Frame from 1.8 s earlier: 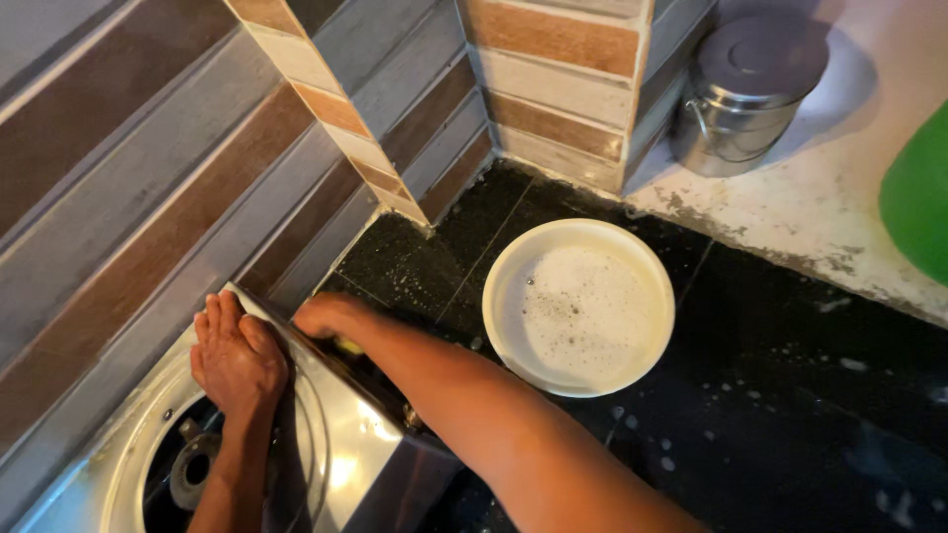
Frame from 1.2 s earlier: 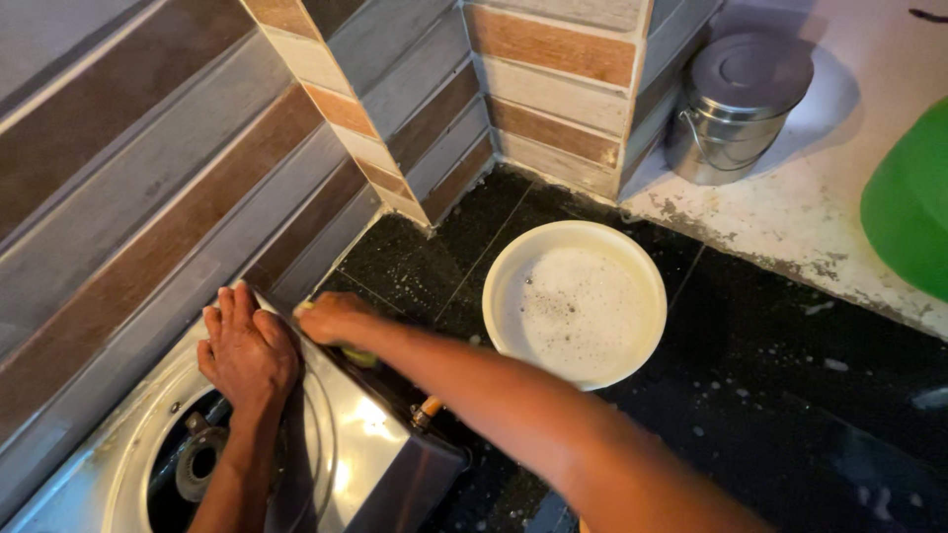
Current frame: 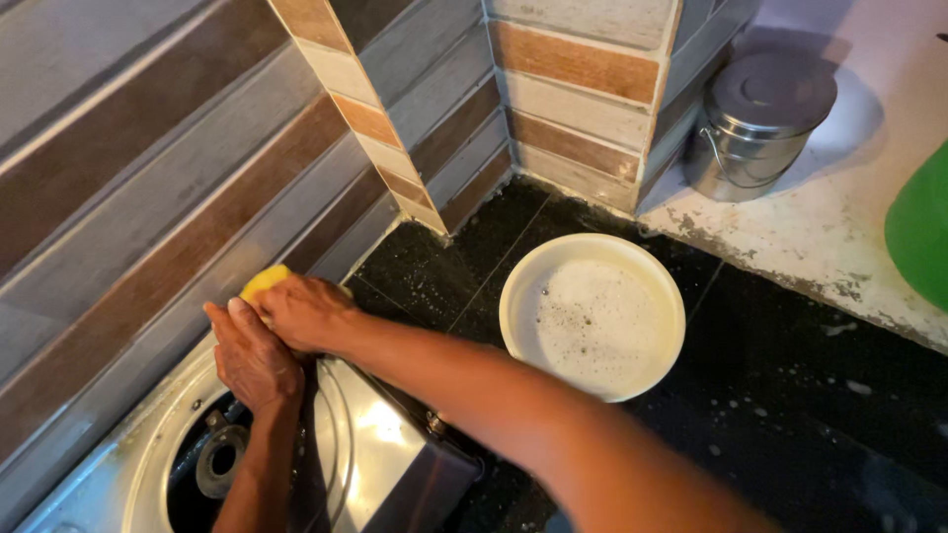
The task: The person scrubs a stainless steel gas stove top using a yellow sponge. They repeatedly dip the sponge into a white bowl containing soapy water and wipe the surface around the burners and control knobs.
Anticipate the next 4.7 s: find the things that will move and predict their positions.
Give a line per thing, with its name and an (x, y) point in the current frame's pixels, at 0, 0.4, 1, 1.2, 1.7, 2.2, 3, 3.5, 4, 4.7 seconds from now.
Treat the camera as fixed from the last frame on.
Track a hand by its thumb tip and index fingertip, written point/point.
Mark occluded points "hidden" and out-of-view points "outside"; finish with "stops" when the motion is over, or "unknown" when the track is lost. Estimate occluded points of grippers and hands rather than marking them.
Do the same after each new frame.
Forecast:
yellow sponge: (270, 284) (341, 345) (375, 373) (384, 379) (406, 391) (411, 386) (298, 346) (311, 382) hidden hidden
left hand: (238, 305)/(207, 308) (265, 309)/(252, 299) (289, 307)/(300, 310) (291, 308)/(294, 320) (338, 377)/(304, 347) (387, 426)/(342, 381) (300, 390)/(298, 368) (252, 392)/(245, 366) (320, 354)/(329, 327) (545, 299)/(544, 304)
right hand: (255, 315)/(256, 310) (299, 329)/(312, 332) (309, 332)/(328, 341) (331, 346)/(356, 362) (334, 348)/(366, 356) (349, 356)/(374, 385) (309, 371)/(320, 361) (310, 404)/(305, 387) (344, 376)/(349, 371) (535, 331)/(529, 317)

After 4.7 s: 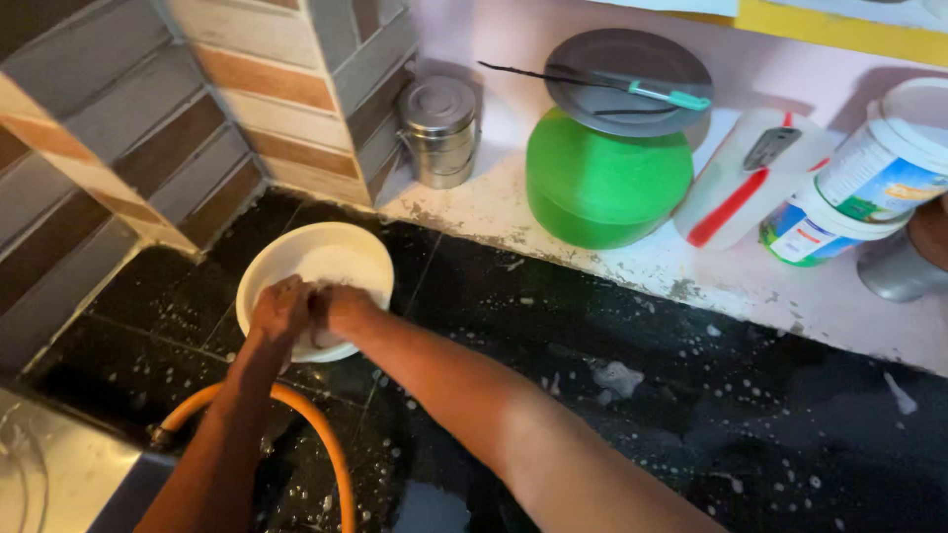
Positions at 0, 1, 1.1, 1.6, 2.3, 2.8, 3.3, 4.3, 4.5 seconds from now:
yellow sponge: hidden (282, 252) (278, 249) (268, 262) outside outside (6, 464) outside outside
left hand: (313, 283)/(318, 290) (218, 259)/(274, 259) (221, 256)/(273, 253) (205, 282)/(237, 275) (67, 484)/(66, 471) (82, 501)/(81, 482) (79, 507)/(83, 485) (29, 440)/outside (45, 396)/outside
right hand: (315, 316)/(312, 306) (263, 261)/(268, 255) (264, 259)/(269, 251) (239, 255)/(249, 246) outside outside (16, 474)/(7, 448) (50, 396)/(26, 376) (10, 406)/(20, 408)

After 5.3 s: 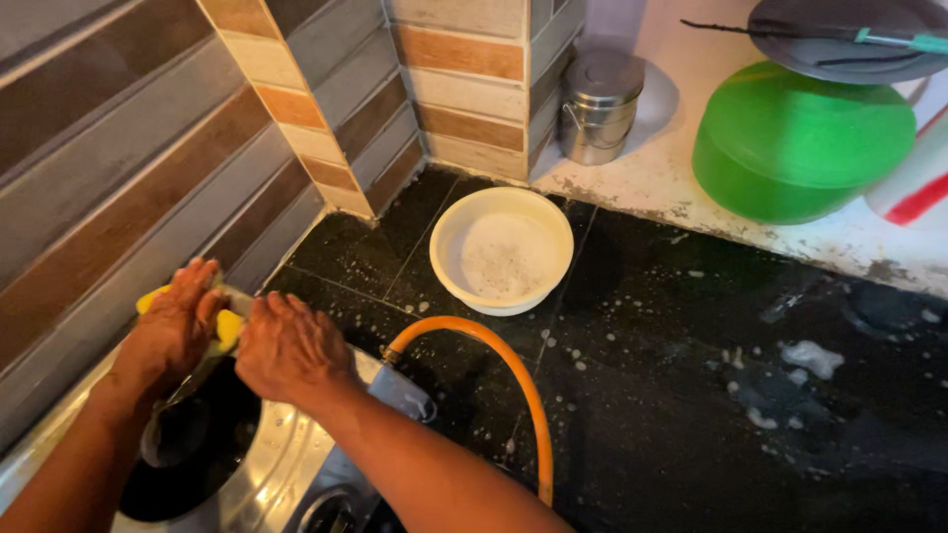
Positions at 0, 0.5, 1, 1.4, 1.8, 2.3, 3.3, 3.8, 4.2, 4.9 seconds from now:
yellow sponge: (200, 314) (170, 309) (183, 332) (178, 332) (158, 321) (121, 257) (131, 345) (98, 376) (110, 362) (139, 337)
left hand: (215, 298)/(212, 270) (186, 296)/(178, 260) (164, 305)/(161, 273) (188, 307)/(166, 278) (140, 318)/(129, 288) (134, 362)/(107, 332) (127, 422)/(28, 410) (151, 431)/(21, 427) (137, 432)/(12, 435) (132, 434)/(16, 438)
right hand: (242, 332)/(256, 300) (216, 353)/(207, 290) (230, 371)/(195, 280) (243, 357)/(195, 283) (226, 346)/(145, 311) (130, 236)/(153, 238) (111, 410)/(152, 363) (112, 395)/(115, 377) (121, 400)/(135, 378) (138, 386)/(144, 368)

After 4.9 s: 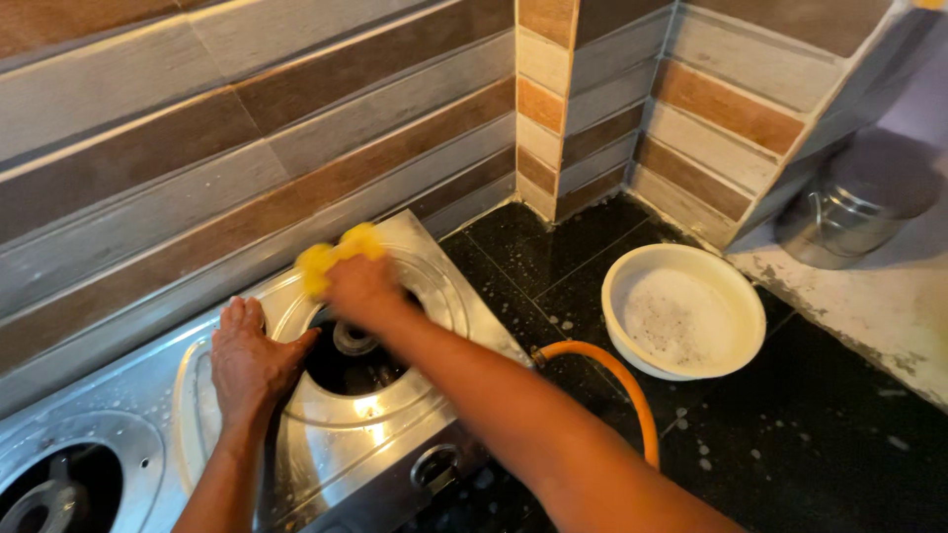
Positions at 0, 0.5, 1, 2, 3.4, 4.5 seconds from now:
yellow sponge: (338, 259) (291, 308) (371, 233) (300, 273) (299, 262) (360, 230)
left hand: (311, 332)/(247, 299) (313, 338)/(257, 303) (312, 339)/(249, 304) (189, 324)/(220, 312) (200, 325)/(192, 313) (201, 315)/(195, 304)
right hand: (324, 297)/(330, 284) (315, 319)/(314, 307) (343, 269)/(344, 261) (305, 317)/(290, 308) (261, 301)/(278, 290) (319, 265)/(333, 257)

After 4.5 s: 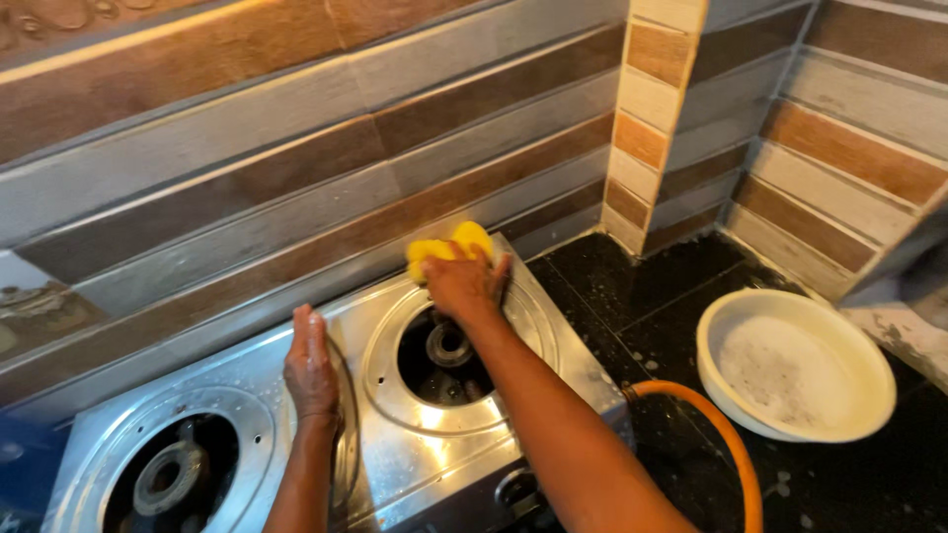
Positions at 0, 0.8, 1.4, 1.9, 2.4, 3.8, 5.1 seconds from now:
yellow sponge: (449, 250) (456, 250) (419, 274) (437, 265) (442, 262) (411, 276) (374, 352)
left hand: (313, 314)/(305, 303) (307, 313)/(307, 306) (356, 326)/(350, 295) (399, 329)/(403, 302) (410, 338)/(407, 301) (349, 299)/(345, 295) (302, 357)/(319, 333)
right hand: (409, 280)/(420, 273) (425, 283)/(427, 274) (418, 287)/(426, 264) (441, 283)/(447, 280) (444, 283)/(446, 281) (407, 294)/(404, 297) (370, 391)/(366, 381)

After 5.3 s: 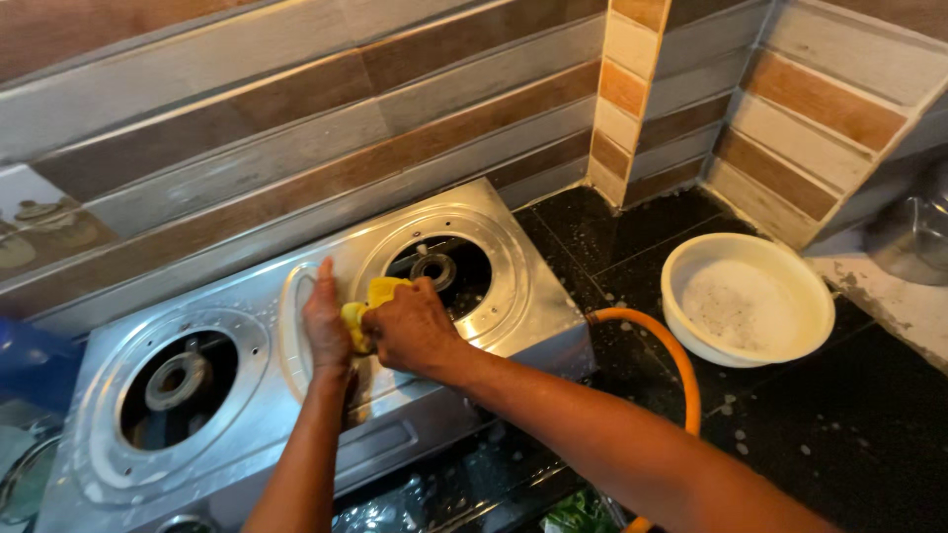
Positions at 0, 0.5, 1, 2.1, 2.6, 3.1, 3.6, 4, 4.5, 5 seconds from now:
yellow sponge: (373, 308) (404, 337) (487, 309) (515, 289) (531, 277) (528, 271) (501, 223) (512, 285) (519, 272) (494, 300)
left hand: (331, 283)/(327, 254) (380, 303)/(393, 283) (418, 345)/(422, 311) (463, 336)/(467, 318) (469, 335)/(485, 310) (486, 306)/(490, 276) (488, 306)/(483, 278) (471, 295)/(480, 271) (461, 258)/(487, 287) (453, 265)/(475, 296)
right hand: (374, 340)/(374, 334) (399, 372)/(393, 359) (476, 345)/(467, 344) (511, 319)/(506, 316) (506, 317)/(503, 298) (511, 305)/(504, 289) (495, 258)/(490, 249) (511, 309)/(507, 299) (490, 313)/(502, 297) (475, 334)/(488, 321)

